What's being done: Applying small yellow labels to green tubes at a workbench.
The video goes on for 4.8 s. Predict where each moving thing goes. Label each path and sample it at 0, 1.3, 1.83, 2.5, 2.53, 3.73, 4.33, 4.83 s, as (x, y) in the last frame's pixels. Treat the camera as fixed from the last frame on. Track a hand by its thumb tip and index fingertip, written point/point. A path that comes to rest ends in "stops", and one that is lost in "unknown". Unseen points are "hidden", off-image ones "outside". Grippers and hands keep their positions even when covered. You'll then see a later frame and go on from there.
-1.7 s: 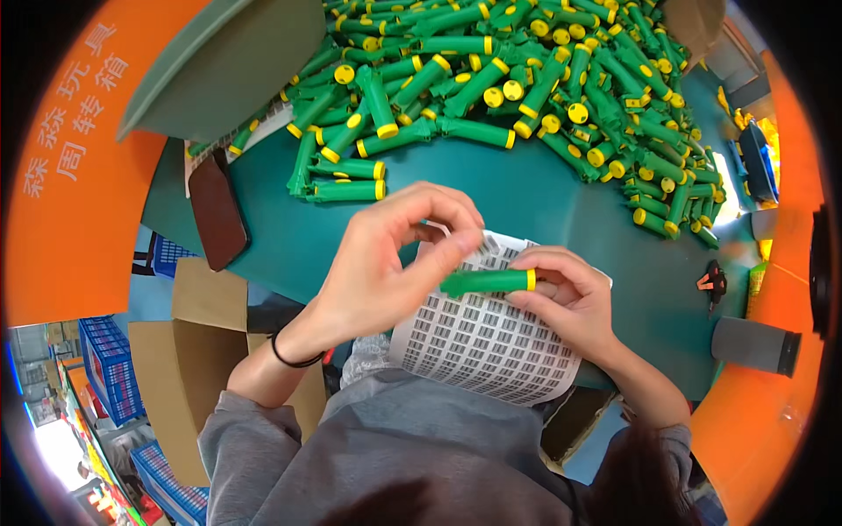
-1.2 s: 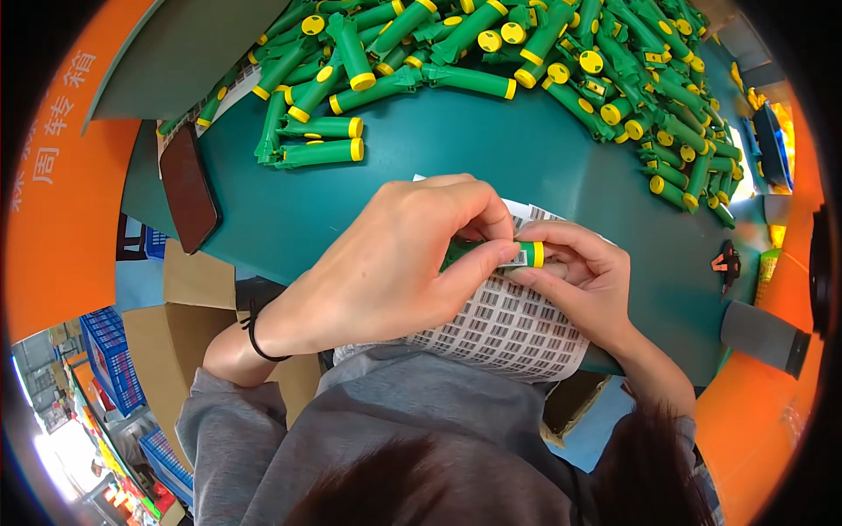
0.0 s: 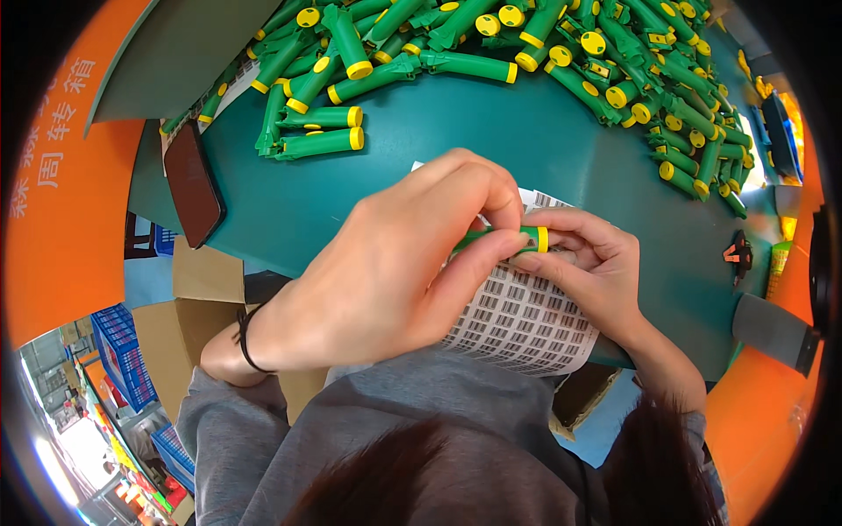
white barcode label sheet: (507, 309) (507, 309) (507, 309) (520, 296) (519, 294) (512, 325) (512, 325) (498, 343)
green tube with yellow cap: (500, 239) (499, 245) (505, 218) hidden hidden hidden hidden hidden
green tube with yellow cap: (683, 180) (683, 180) (683, 180) (683, 180) (683, 180) (549, 209) (516, 219) (496, 239)
small barcode sticker: hidden hidden hidden hidden hidden (534, 131) (448, 156) (405, 201)
left hand: (491, 238)/(498, 228) (507, 242)/(497, 225) (533, 216)/(523, 198) (511, 237)/(526, 212) (511, 235)/(527, 212) (529, 245)/(489, 127) (486, 262)/(396, 159) (471, 277)/(375, 218)
right hand: (526, 266)/(520, 216) (530, 272)/(523, 224) (547, 254)/(567, 184) (571, 237)/(567, 224) (569, 236)/(566, 224) (565, 258)/(605, 187) (529, 304)/(560, 229) (583, 319)/(577, 290)

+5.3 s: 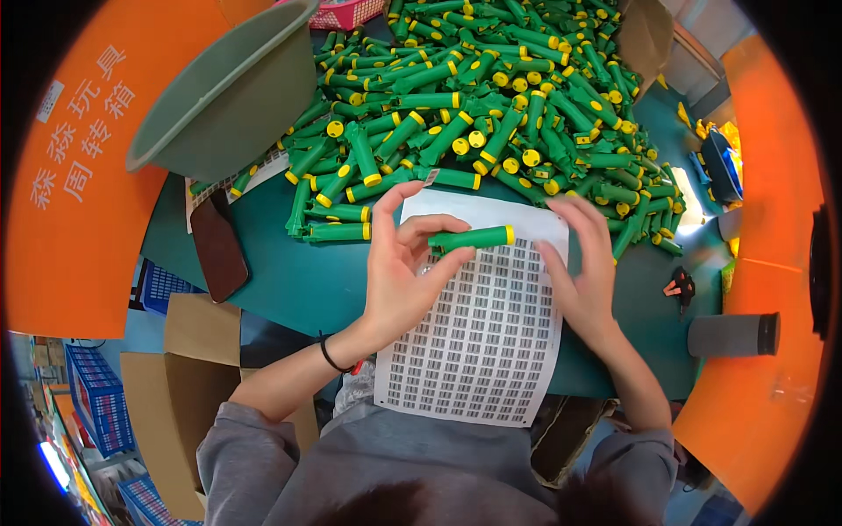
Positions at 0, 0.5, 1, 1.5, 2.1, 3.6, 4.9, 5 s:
green tube with yellow cap: (472, 238) (500, 288) (497, 294) (495, 298) (494, 298) (534, 337) hidden hidden
small barcode sticker: (432, 176) (495, 269) (522, 289) (519, 291) (519, 292) hidden hidden hidden
left hand: (469, 255)/(423, 187) (466, 274)/(466, 254) (506, 287)/(505, 279) (504, 287)/(500, 279) (505, 290)/(502, 284) (533, 351)/(523, 342) (309, 305)/(303, 309) (312, 299)/(306, 304)
right hand: (541, 248)/(551, 208) (527, 303)/(528, 267) (529, 312)/(529, 269) (527, 312)/(523, 271) (525, 312)/(521, 272) (551, 256)/(478, 275) (539, 258)/(513, 256) (539, 261)/(515, 259)

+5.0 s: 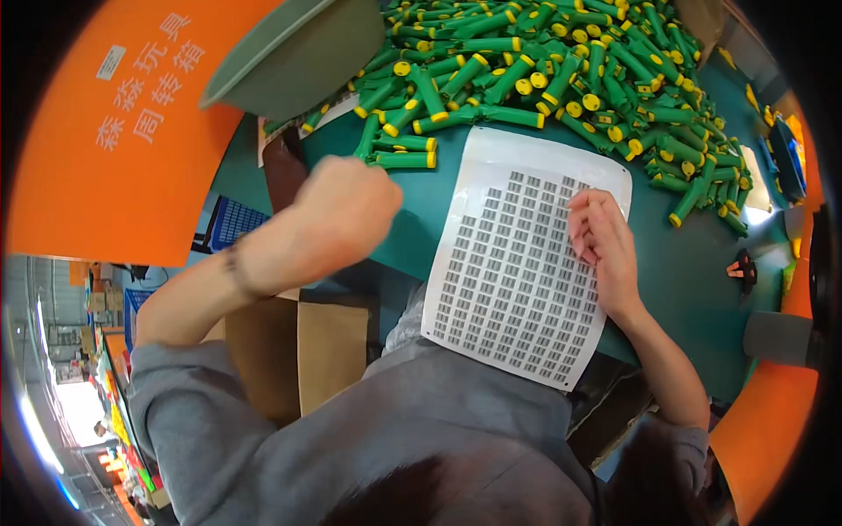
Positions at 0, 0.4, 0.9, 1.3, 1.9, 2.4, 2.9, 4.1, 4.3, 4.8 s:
white barcode label sheet: (524, 263) (524, 263) (524, 263) (524, 263) (528, 268) (531, 270) (535, 261) (533, 254) stops
green tube with yellow cap: hidden (511, 226) (551, 247) (567, 256) hidden hidden hidden hidden hidden hidden
small barcode sticker: hidden (536, 234) (568, 255) (580, 266) hidden hidden hidden hidden hidden hidden
left hand: (370, 223)/(364, 228) (525, 241)/(538, 230) (548, 271)/(564, 237) (568, 281)/(577, 248) (541, 207)/(549, 168) (543, 224)/(553, 199) (545, 217)/(556, 186) (542, 203)/(549, 187) stops
right hand: (594, 203)/(571, 202) (553, 264)/(552, 210) (690, 183)/(613, 173) (636, 160)/(597, 136) (592, 243)/(607, 183) (607, 211)/(605, 201) (592, 230)/(597, 191) (605, 217)/(607, 183) (606, 219)/(607, 183) (609, 215)/(618, 179)

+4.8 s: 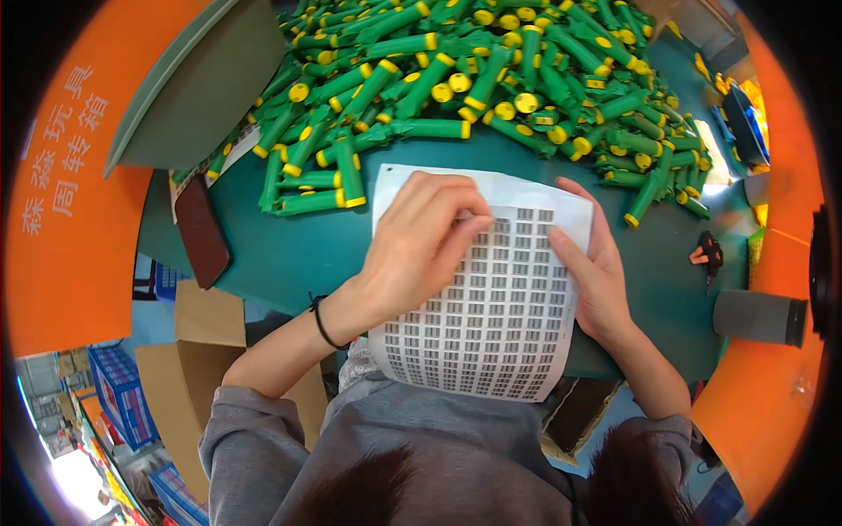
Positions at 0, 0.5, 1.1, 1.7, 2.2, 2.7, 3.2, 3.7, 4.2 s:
green tube with yellow cap: (647, 193) (653, 178) (483, 256) (491, 262) (495, 259) (437, 227) hidden hidden hidden
small barcode sticker: (500, 213) (472, 202) (513, 262) (519, 263) (520, 262) (456, 223) hidden hidden hidden
left hand: (474, 222)/(475, 209) (458, 206)/(451, 198) (485, 265)/(480, 256) (497, 261)/(493, 250) (510, 260)/(496, 243) (465, 233)/(463, 217) (463, 234)/(473, 191) (476, 242)/(500, 221) (487, 234)/(500, 220)
right hand: (555, 228)/(561, 180) (635, 201)/(645, 199) (519, 280)/(516, 233) (523, 280)/(517, 240) (526, 279)/(521, 236) (526, 268)/(536, 192) (546, 227)/(557, 173) (530, 227)/(541, 180) (539, 218)/(545, 179)

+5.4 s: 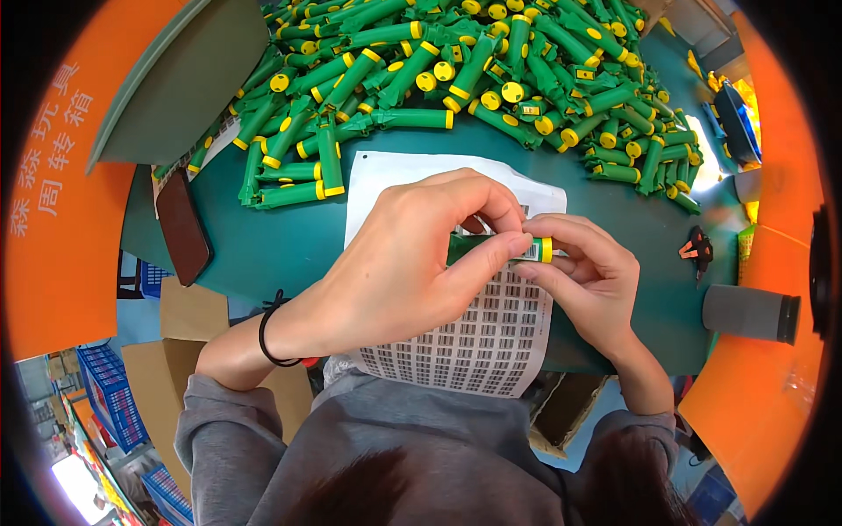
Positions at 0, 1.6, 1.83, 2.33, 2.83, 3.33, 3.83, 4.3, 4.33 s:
white barcode label sheet: (460, 296) (449, 279) (448, 286) (451, 283) (457, 282) (448, 289) stops
green tube with yellow cap: (614, 172) (614, 172) (614, 172) (614, 172) (614, 172) (582, 174) (508, 234) (506, 250) (506, 251)
small barcode sticker: hidden (519, 207) (519, 207) (510, 219) (517, 218) (502, 177) (523, 231) (527, 258) (528, 258)
left hand: (509, 249)/(505, 238) (122, 51)/(118, 36) (491, 232)/(506, 198) (488, 228)/(500, 213) (493, 222)/(500, 210) (488, 198)/(482, 164) (502, 246)/(499, 211) (514, 258)/(511, 247) (513, 257)/(511, 246)
right hand: (524, 275)/(525, 222) (541, 222)/(560, 221) (553, 210)/(529, 205) (541, 217)/(510, 212) (552, 210)/(532, 201) (588, 205)/(587, 175) (537, 259)/(535, 214) (533, 274)/(528, 225) (533, 275)/(528, 225)

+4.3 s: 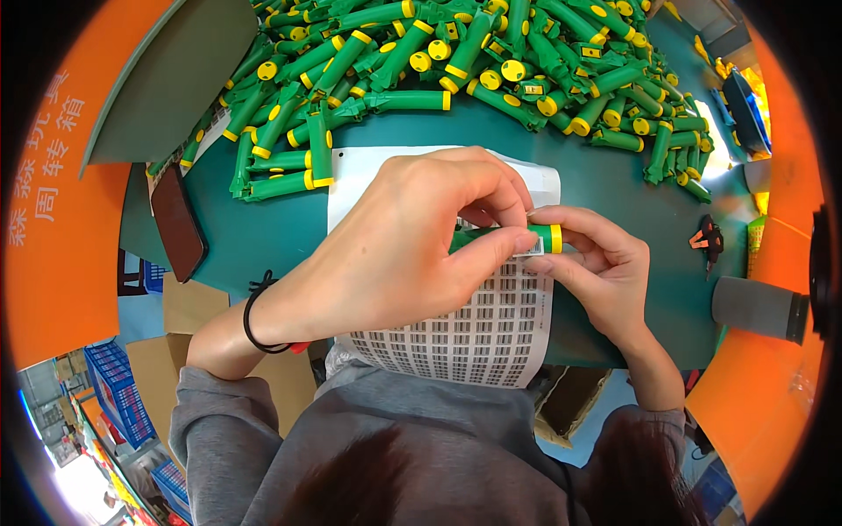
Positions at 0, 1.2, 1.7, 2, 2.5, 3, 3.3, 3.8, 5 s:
white barcode label sheet: (450, 283) (450, 283) (450, 283) (450, 283) (461, 273) (481, 288) (490, 279) (488, 300) (499, 281)
left hand: (516, 246)/(513, 235) (527, 230)/(506, 237) (545, 215)/(519, 254) (260, 27)/(279, 58) (401, 224)/(403, 158) (428, 217)/(448, 175) (422, 200)/(433, 175) (468, 230)/(478, 196) (455, 203)/(458, 188)
right hand: (537, 265)/(532, 212) (536, 266)/(532, 213) (540, 260)/(538, 209) (567, 217)/(588, 174) (572, 212)/(564, 179) (590, 223)/(593, 192) (612, 202)/(609, 202) (520, 211)/(518, 193) (555, 166)/(559, 145)

